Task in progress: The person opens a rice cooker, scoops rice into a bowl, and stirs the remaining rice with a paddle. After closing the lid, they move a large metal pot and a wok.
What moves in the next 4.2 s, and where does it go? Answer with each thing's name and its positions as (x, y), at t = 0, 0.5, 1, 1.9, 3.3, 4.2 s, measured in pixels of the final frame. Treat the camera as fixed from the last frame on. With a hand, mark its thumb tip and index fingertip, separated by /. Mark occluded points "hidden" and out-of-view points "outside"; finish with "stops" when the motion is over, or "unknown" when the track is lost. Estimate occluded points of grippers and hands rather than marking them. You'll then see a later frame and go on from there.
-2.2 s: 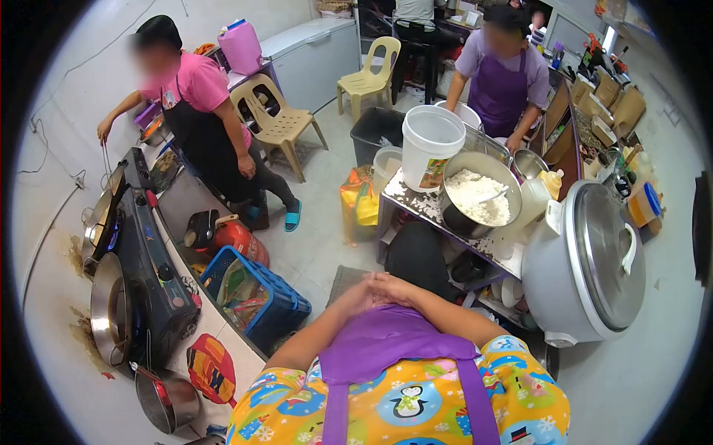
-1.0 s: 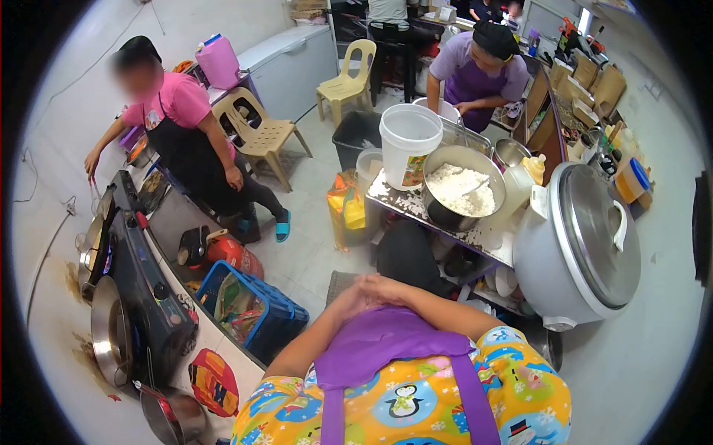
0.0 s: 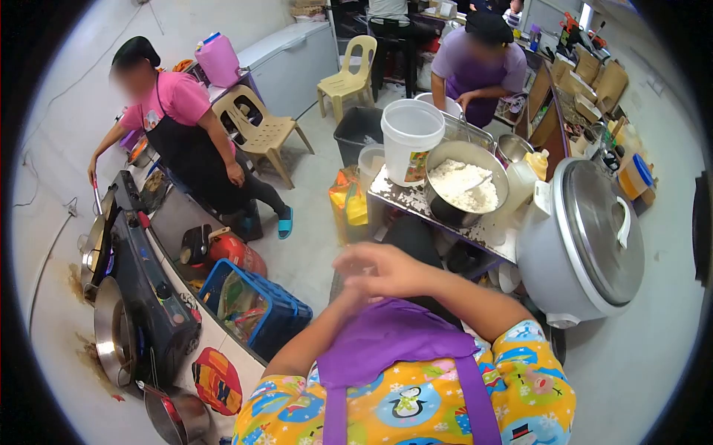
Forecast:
right hand: (347, 284)/(337, 266) outside outside unknown

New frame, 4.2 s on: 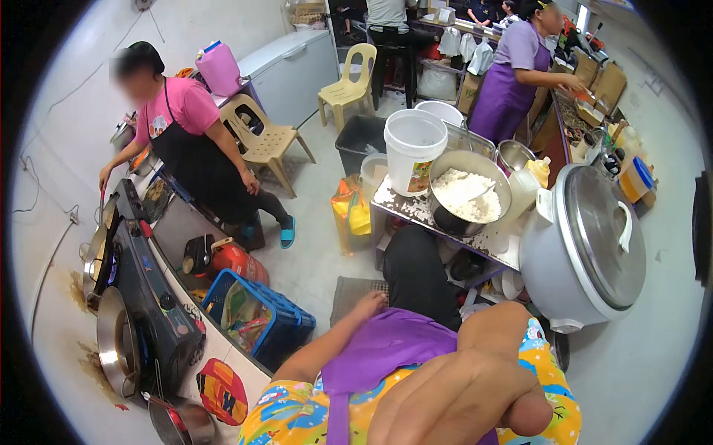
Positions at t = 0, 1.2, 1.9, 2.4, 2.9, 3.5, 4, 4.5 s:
left hand: (384, 295)/(385, 292) (431, 309)/(439, 285) unknown
right hand: (571, 403)/outside (374, 285)/(374, 279) (375, 285)/(372, 277) (374, 284)/(372, 277) (375, 284)/(372, 277) (379, 277)/(377, 272) (523, 215)/(531, 197) (614, 239)/(627, 231)

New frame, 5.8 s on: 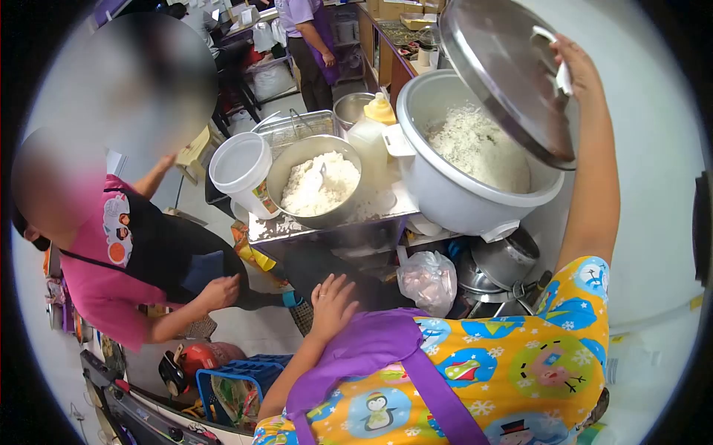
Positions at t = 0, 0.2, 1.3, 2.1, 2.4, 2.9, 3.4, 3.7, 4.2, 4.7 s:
steel rice cooker lid with white handle: (515, 80) (540, 81) (512, 111) (484, 130) (482, 129) (475, 138) (475, 136) (475, 127) (497, 125) (570, 259)
right hand: (553, 41)/(551, 35) (590, 38)/(586, 36) (542, 64)/(538, 67) (500, 86)/(498, 91) (494, 91)/(493, 86) (498, 90)/(493, 86) (499, 93)/(499, 87) (495, 94)/(495, 85) (548, 78)/(550, 75) (604, 265)/(601, 265)

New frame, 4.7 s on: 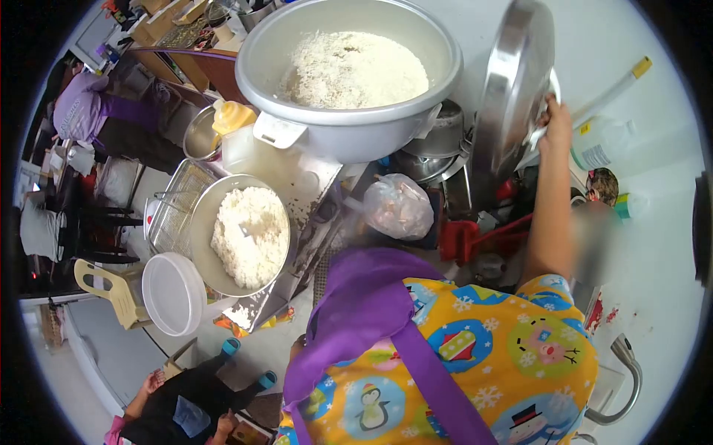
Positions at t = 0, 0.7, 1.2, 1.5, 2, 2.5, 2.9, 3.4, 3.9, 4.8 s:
steel rice cooker lid with white handle: (516, 106) (467, 161) (437, 163) (424, 168) (427, 175) (429, 174) (426, 179) (423, 186) (439, 167) (433, 178)
right hand: (550, 93)/(546, 94) (489, 157)/(491, 158) (433, 153)/(440, 153) (418, 156)/(425, 154) (418, 159)/(422, 159) (418, 151)/(422, 151) (419, 154)/(423, 158) (424, 167)/(427, 173) (449, 141)/(447, 147) (431, 141)/(422, 139)

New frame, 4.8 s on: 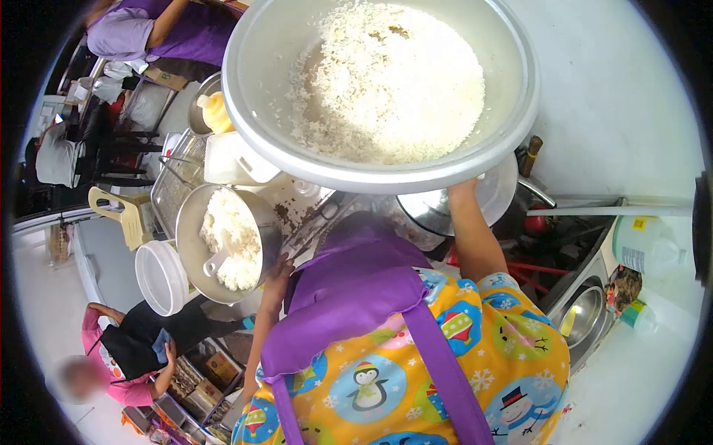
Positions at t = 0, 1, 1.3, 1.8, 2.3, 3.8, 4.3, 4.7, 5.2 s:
white plastic rice paddle: (216, 263) hidden hidden (181, 93) (418, 13) (413, 66) (383, 84) (401, 36) (363, 27)
left hand: (290, 264)/(288, 256) (212, 292)/(191, 286) (218, 293)/(191, 286) (205, 307)/(179, 304) (300, 241)/(288, 197) (378, 195)/(368, 154) (378, 197)/(361, 158) (379, 198)/(364, 159) (381, 199)/(368, 157)
right hand: (470, 159)/(462, 151) (201, 297)/(186, 292) (211, 261)/(208, 253) (218, 93)/(237, 63) (445, 7)/(442, 4) (439, 70)/(418, 59) (408, 73)/(382, 67) (413, 40)/(407, 26) (381, 27)/(375, 14)

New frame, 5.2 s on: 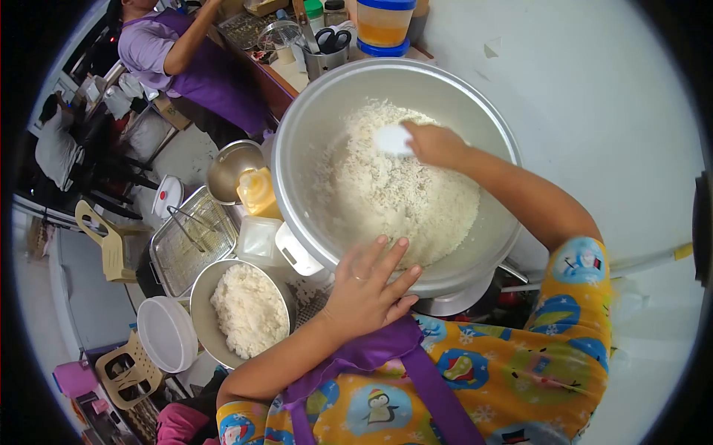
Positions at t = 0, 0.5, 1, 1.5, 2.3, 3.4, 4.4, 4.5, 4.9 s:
white plastic rice paddle: (394, 139) (382, 123) (369, 168) (356, 122) (392, 165) (438, 146) (441, 178) (439, 182) (438, 190)
left hand: (411, 300)/(409, 271) (411, 297)/(420, 261) (409, 299)/(412, 266) (395, 297)/(403, 274) stops
right hand: (410, 144)/(405, 128) (397, 127)/(389, 115) (391, 163)/(373, 153) (372, 120)/(362, 110) (415, 164)/(402, 157) (452, 153)/(449, 145) (455, 187)/(452, 176) (455, 191)/(451, 179) (453, 198)/(450, 187)

